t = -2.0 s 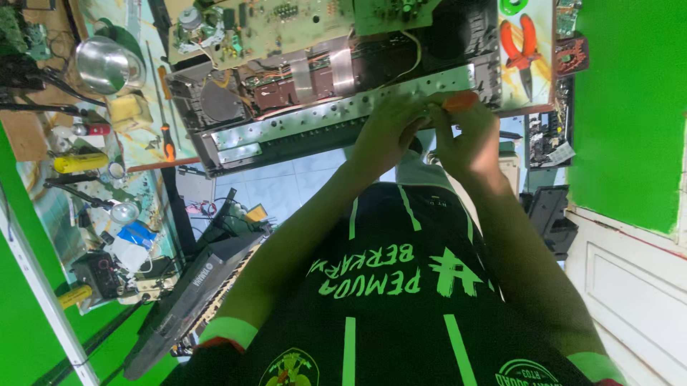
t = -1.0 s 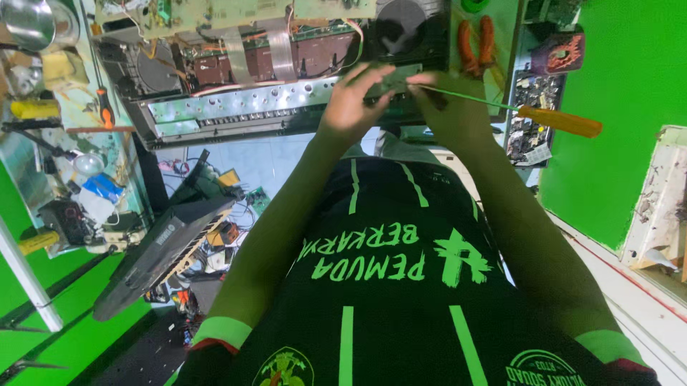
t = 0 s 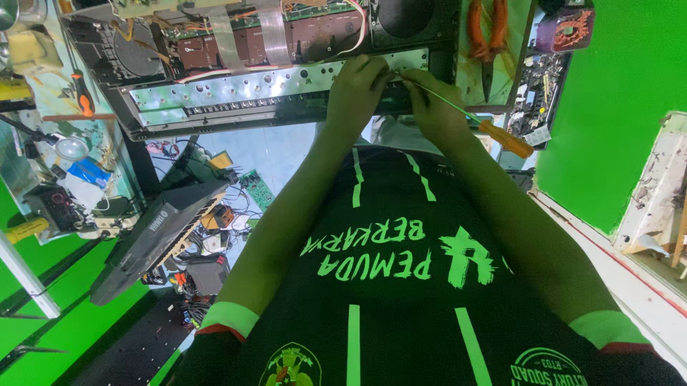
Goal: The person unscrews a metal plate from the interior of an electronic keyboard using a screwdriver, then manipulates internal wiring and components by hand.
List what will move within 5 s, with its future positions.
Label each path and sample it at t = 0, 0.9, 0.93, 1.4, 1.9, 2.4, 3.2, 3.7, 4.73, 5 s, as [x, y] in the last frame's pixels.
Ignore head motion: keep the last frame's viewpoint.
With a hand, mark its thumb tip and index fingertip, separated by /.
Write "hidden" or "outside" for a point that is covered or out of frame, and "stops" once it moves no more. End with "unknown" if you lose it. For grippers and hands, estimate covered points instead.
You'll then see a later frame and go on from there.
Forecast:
long screwdriver with translucent orange handle: [472, 120] [467, 113] [468, 113] [452, 108] [429, 124] [419, 130] [403, 158] [356, 184] [378, 174] [396, 158]
left hand: [389, 74]/[385, 65] [390, 74]/[387, 66] [389, 75]/[387, 67] [387, 85]/[381, 72] [395, 137]/[400, 113] [398, 137]/[418, 126] [387, 173]/[400, 135] [351, 183]/[361, 168] [372, 173]/[378, 151] [390, 159]/[402, 145]
right hand: [408, 83]/[404, 72] [406, 84]/[401, 72] [406, 84]/[401, 71] [401, 88]/[395, 82] [398, 112]/[392, 98] [441, 113]/[425, 87] [383, 172]/[406, 159] [357, 216]/[353, 201] [361, 191]/[359, 175] [394, 175]/[391, 152]

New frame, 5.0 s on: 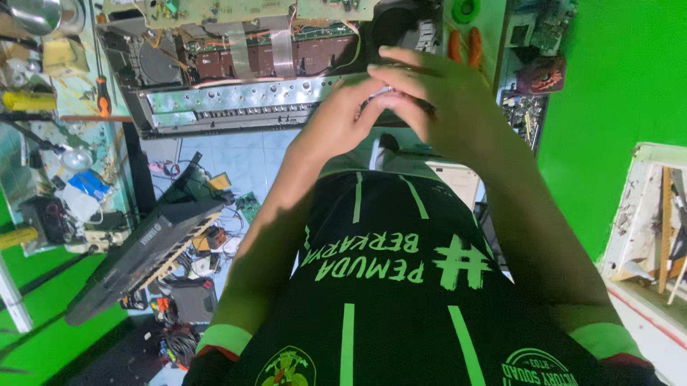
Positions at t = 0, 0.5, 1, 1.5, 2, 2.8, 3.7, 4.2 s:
long screwdriver with translucent orange handle: [395, 91] [405, 81] [401, 77] [392, 60] [367, 88] [367, 95] [435, 117] [477, 115]
left hand: [391, 98]/[400, 87] [405, 84]/[410, 70] [400, 85]/[409, 70] [397, 73]/[401, 54] [380, 78]/[382, 69] [380, 90]/[387, 81] [445, 127]/[448, 96] [389, 113]/[398, 99]
right hand: [393, 97]/[391, 77] [411, 88]/[397, 69] [412, 81]/[399, 65] [402, 97]/[418, 58] [402, 88]/[405, 87] [403, 86]/[403, 85] [396, 126]/[394, 118] [406, 110]/[404, 100]

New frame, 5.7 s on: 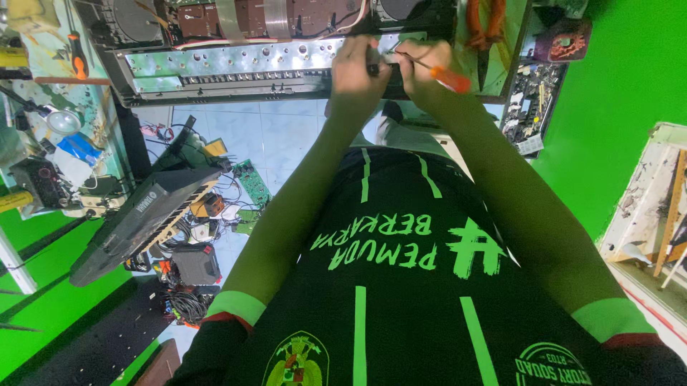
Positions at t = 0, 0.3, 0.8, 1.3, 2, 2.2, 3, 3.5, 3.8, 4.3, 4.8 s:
long screwdriver with translucent orange handle: [429, 70] [407, 43] [411, 60] [402, 53] [399, 38] [395, 51] [400, 51] [385, 46] [388, 57] [400, 44] [393, 57]
left hand: [383, 61]/[373, 47] [395, 77]/[388, 34] [412, 72]/[416, 48] [402, 64]/[399, 30] [407, 65]/[408, 38] [400, 59]/[405, 42] [399, 68]/[404, 49] [392, 63]/[392, 37] [388, 66]/[392, 56] [395, 63]/[395, 35] [390, 65]/[396, 44]
right hand: [398, 53]/[395, 58] [399, 76]/[409, 63] [444, 52]/[430, 26] [391, 65]/[400, 44] [407, 49]/[396, 23] [395, 58]/[395, 31] [390, 69]/[398, 34] [379, 51]/[377, 29] [384, 72]/[367, 43] [390, 57]/[397, 37] [402, 61]/[387, 41]

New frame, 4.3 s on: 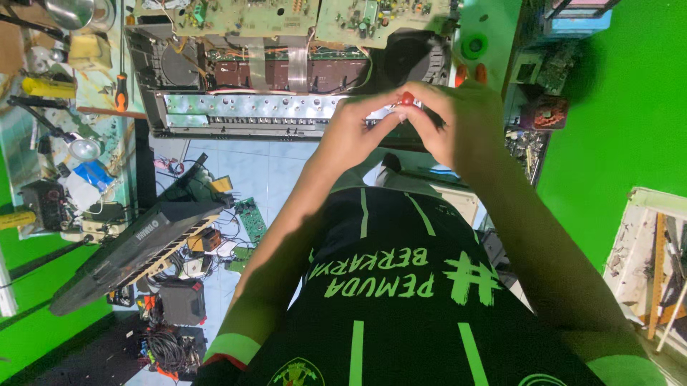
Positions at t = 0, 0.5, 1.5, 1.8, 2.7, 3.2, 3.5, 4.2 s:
long screwdriver with translucent orange handle: [406, 100] [401, 110] [351, 97] [369, 118] [345, 115] [347, 129] [344, 119] [349, 116]
left hand: [401, 115]/[402, 92] [396, 117]/[402, 100] [366, 91]/[369, 88] [378, 112]/[380, 105] [339, 103]/[349, 109] [304, 123]/[299, 118] [317, 121]/[307, 109] [364, 133]/[354, 105]
right hand: [396, 109]/[403, 93] [407, 114]/[394, 96] [397, 118]/[401, 107] [394, 122]/[397, 109] [382, 164]/[377, 155] [401, 135]/[395, 129] [398, 130]/[388, 118] [404, 124]/[411, 97]

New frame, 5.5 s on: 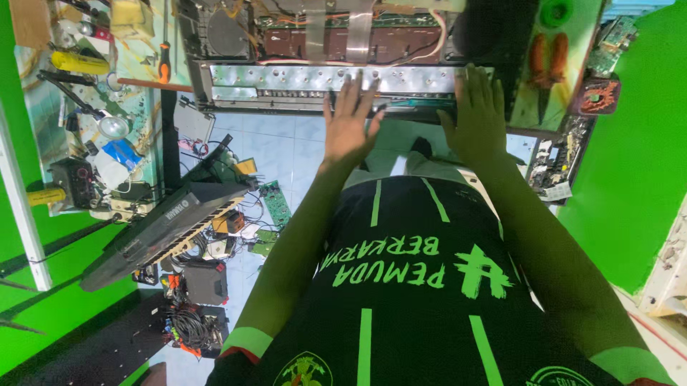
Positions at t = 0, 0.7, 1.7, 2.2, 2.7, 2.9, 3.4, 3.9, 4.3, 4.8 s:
long screwdriver with translucent orange handle: [384, 106] [384, 106] [384, 106] [384, 106] [384, 106] [384, 106] [384, 106] [399, 106] [271, 97] [231, 84]
left hand: [381, 115]/[374, 81] [345, 109]/[325, 71] [332, 113]/[312, 72] [362, 126]/[360, 95] [346, 117]/[335, 86] [336, 116]/[327, 85] [273, 119]/[253, 86] [270, 125]/[254, 92] [266, 101]/[291, 85] [262, 81]/[262, 80]
right hand: [441, 112]/[461, 71] [451, 97]/[484, 65] [438, 98]/[462, 71] [434, 116]/[437, 102] [439, 110]/[444, 84] [432, 103]/[439, 84] [376, 107]/[376, 94] [392, 116]/[394, 105] [308, 113]/[299, 99] [415, 116]/[412, 105]

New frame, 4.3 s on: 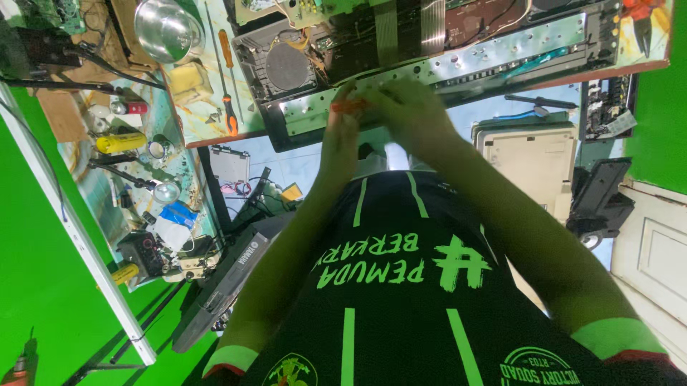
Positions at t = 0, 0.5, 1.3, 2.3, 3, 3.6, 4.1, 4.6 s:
long screwdriver with translucent orange handle: [370, 104] [315, 106] [366, 118] [275, 132] [275, 135] [272, 135] [272, 136] [278, 130]
left hand: [347, 113]/[360, 90] [326, 96]/[323, 96] [385, 104]/[389, 123] [314, 122]/[298, 98] [317, 123]/[298, 105] [316, 121]/[295, 99] [315, 123]/[298, 108] [316, 124]/[297, 93]
right hand: [385, 113]/[372, 102] [487, 83]/[480, 73] [412, 110]/[399, 101] [353, 108]/[329, 99] [353, 112]/[330, 96] [360, 115]/[331, 100] [363, 110]/[340, 102] [393, 89]/[371, 85]

